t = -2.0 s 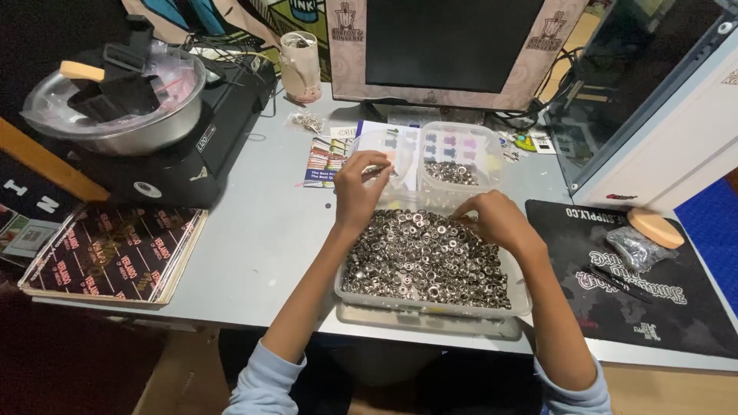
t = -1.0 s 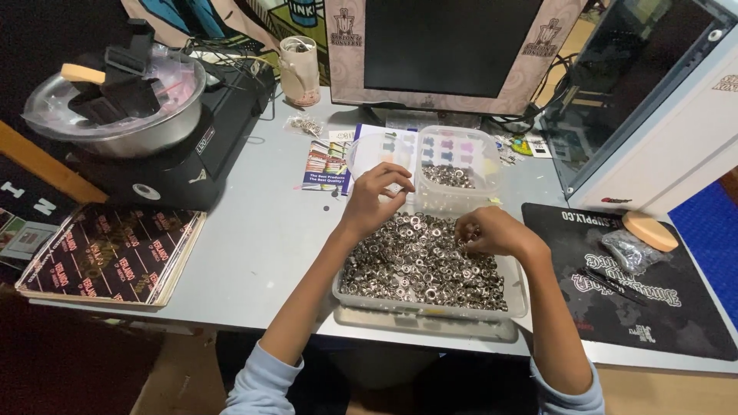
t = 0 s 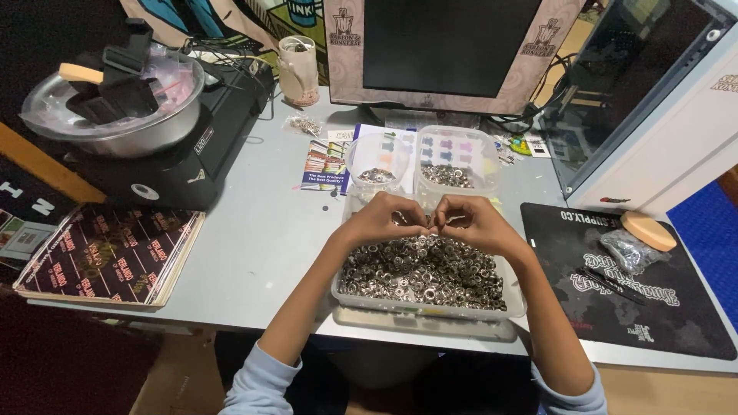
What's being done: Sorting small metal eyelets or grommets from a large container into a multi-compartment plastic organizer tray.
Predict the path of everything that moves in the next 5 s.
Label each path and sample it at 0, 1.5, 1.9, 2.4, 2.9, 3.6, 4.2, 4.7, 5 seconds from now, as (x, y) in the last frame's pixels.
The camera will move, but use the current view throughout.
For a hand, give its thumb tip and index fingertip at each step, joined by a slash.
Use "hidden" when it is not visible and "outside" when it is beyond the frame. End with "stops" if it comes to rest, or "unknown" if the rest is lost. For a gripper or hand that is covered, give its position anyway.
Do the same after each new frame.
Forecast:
small silver eyelet: (432, 229) (433, 225) (470, 181) hidden hidden hidden hidden hidden hidden
small silver eyelet: hidden hidden hidden hidden (448, 251) (426, 238) (388, 176) hidden hidden
left hand: (424, 234)/(426, 226) (426, 232)/(427, 221) (423, 248)/(424, 236) (417, 256)/(421, 244) (418, 253)/(423, 239) (423, 244)/(426, 233) (383, 178)/(385, 170) (400, 199)/(410, 188) (407, 263)/(390, 229)
right hand: (431, 233)/(438, 226) (437, 222)/(432, 217) (480, 189)/(472, 180) (451, 242)/(439, 235) (449, 258)/(445, 253) (433, 242)/(427, 235) (436, 239)/(430, 232) (438, 263)/(429, 244) (452, 271)/(444, 254)

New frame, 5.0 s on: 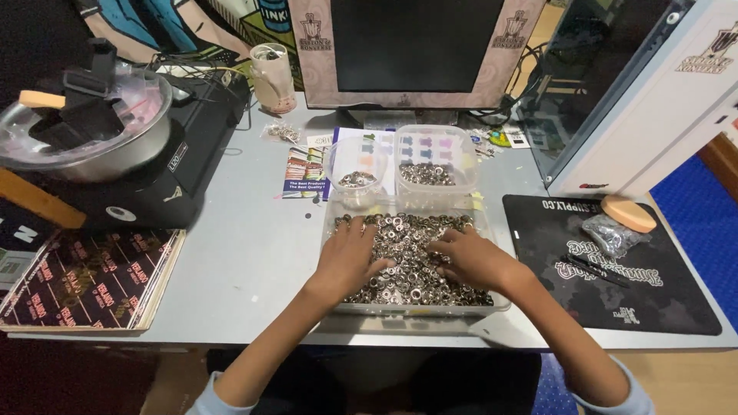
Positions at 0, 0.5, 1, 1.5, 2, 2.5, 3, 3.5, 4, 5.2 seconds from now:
handful of silver eyelets: hidden hidden (412, 270) (405, 223) hidden hidden hidden hidden hidden hidden
small silver eyelet: hidden hidden hidden hidden hidden hidden hidden (415, 237) (405, 229) (365, 174)
left hand: (391, 263)/(372, 230) (411, 304)/(364, 281) (422, 302)/(397, 250) (397, 241)/(395, 218) (395, 218)/(402, 211) (400, 218)/(402, 210) (402, 229)/(403, 221) (398, 225)/(402, 217) (401, 234)/(405, 226) (361, 177)/(365, 166)
right hand: (436, 268)/(428, 251) (436, 281)/(437, 260) (410, 283)/(404, 252) (411, 229)/(397, 211) (416, 214)/(401, 215) (415, 224)/(412, 220) (409, 234)/(406, 228) (414, 242)/(406, 236) (414, 233)/(409, 231) (422, 231)/(415, 228)

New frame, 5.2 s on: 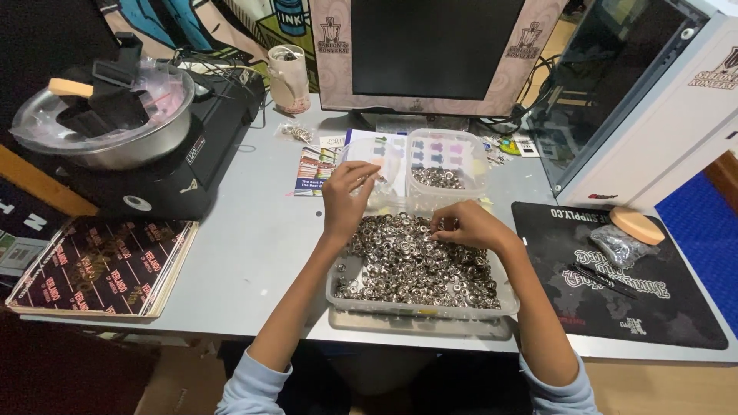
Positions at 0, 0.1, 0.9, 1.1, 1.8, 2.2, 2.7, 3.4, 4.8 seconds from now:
small silver eyelet: (434, 234) (432, 233) (418, 228) (414, 224) hidden hidden hidden hidden hidden
left hand: (374, 178)/(379, 167) (373, 177)/(375, 162) (414, 231)/(414, 223) (411, 224)/(407, 218) (382, 180)/(376, 161) (379, 183)/(379, 160) (392, 195)/(396, 190) (400, 212)/(404, 208) (402, 247)/(408, 235)
right hand: (433, 234)/(426, 231) (430, 234)/(424, 229) (423, 235)/(416, 226) (421, 231)/(414, 219) (425, 230)/(419, 226) (429, 234)/(420, 227) (426, 226)/(421, 219) (431, 232)/(426, 227) (432, 236)/(430, 233)

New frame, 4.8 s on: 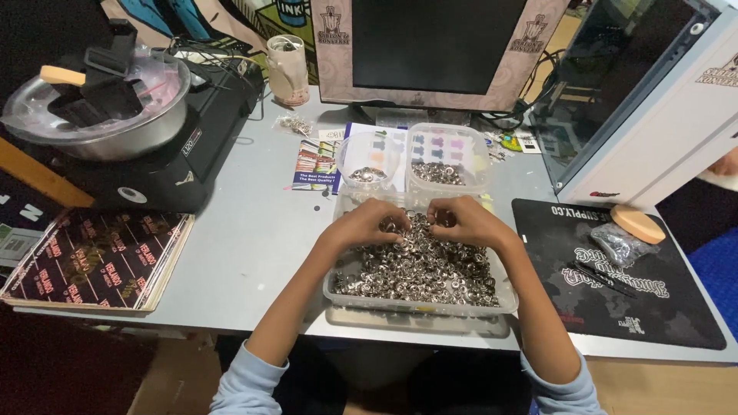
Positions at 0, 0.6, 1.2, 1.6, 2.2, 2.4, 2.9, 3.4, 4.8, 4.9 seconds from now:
small silver eyelet: (431, 226) (429, 218) (447, 184) hidden hidden hidden hidden hidden hidden hidden
small silver eyelet: hidden hidden hidden hidden hidden (448, 275) (418, 231) (417, 235) (375, 168) hidden
left hand: (401, 242)/(408, 230) (404, 231)/(411, 225) (403, 255)/(409, 238) (401, 243)/(404, 235) (400, 235)/(394, 223) (395, 237)/(393, 227) (402, 238)/(401, 229) (410, 240)/(408, 231) (372, 169)/(366, 170) (376, 172)/(370, 160)
right hand: (432, 231)/(430, 228) (430, 219)/(424, 216) (448, 189)/(445, 183) (446, 195)/(438, 179) (438, 290)/(428, 288) (460, 277)/(448, 275) (417, 234)/(413, 228) (422, 238)/(417, 231) (420, 244)/(409, 231) (417, 245)/(406, 232)

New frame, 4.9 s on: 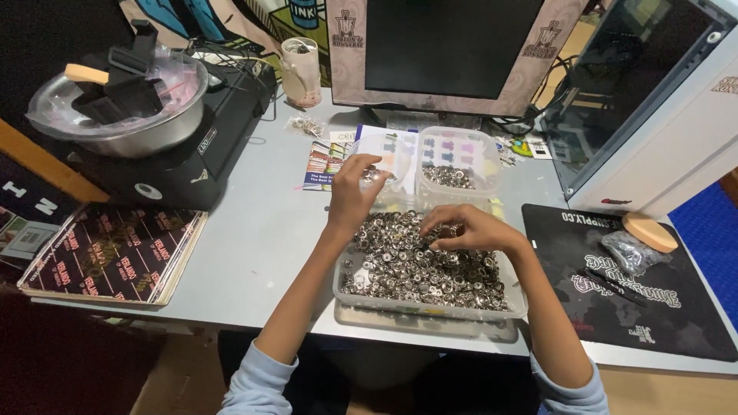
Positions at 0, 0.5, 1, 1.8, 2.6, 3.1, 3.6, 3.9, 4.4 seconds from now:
small silver eyelet: hidden hidden (426, 246) (426, 237) (415, 217) (381, 175) hidden hidden hidden
small silver eyelet: hidden hidden hidden hidden hidden hidden (443, 283) (438, 244) (424, 232)
left hand: (387, 174)/(381, 162) (399, 184)/(398, 176) (414, 216)/(417, 211) (421, 237)/(429, 224) (414, 224)/(408, 219) (375, 176)/(378, 171) (395, 189)/(402, 185) (411, 221)/(418, 218) (417, 239)/(419, 231)
right hand: (427, 248)/(416, 235) (436, 269)/(421, 253) (425, 253)/(417, 248) (433, 243)/(423, 241) (429, 244)/(422, 238) (427, 254)/(418, 236) (444, 293)/(438, 284) (438, 249)/(430, 242) (433, 241)/(426, 233)

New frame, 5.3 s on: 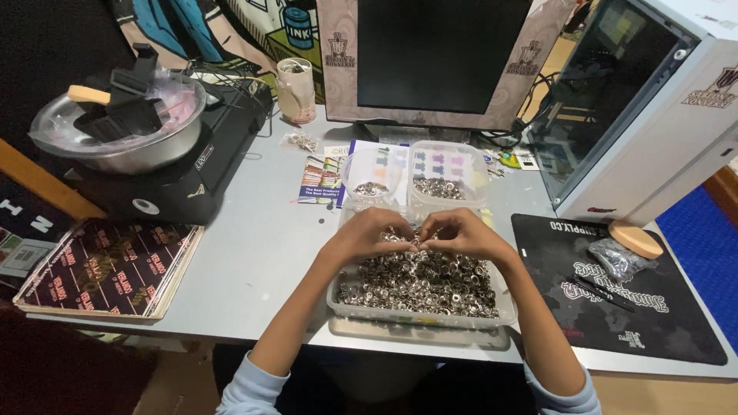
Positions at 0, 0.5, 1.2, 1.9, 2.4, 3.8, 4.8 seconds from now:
small silver eyelet: hidden hidden (428, 266) (416, 241) (405, 220) hidden hidden
left hand: (412, 250)/(413, 240) (409, 236)/(408, 229) (383, 195)/(387, 185) (410, 248)/(413, 240) (406, 224)/(405, 215) (377, 194)/(379, 176) (382, 199)/(385, 183)
right hand: (423, 250)/(419, 243) (423, 242)/(418, 238) (424, 269)/(421, 267) (421, 247)/(415, 242) (423, 239)/(416, 236) (398, 300)/(385, 290) (399, 273)/(387, 264)

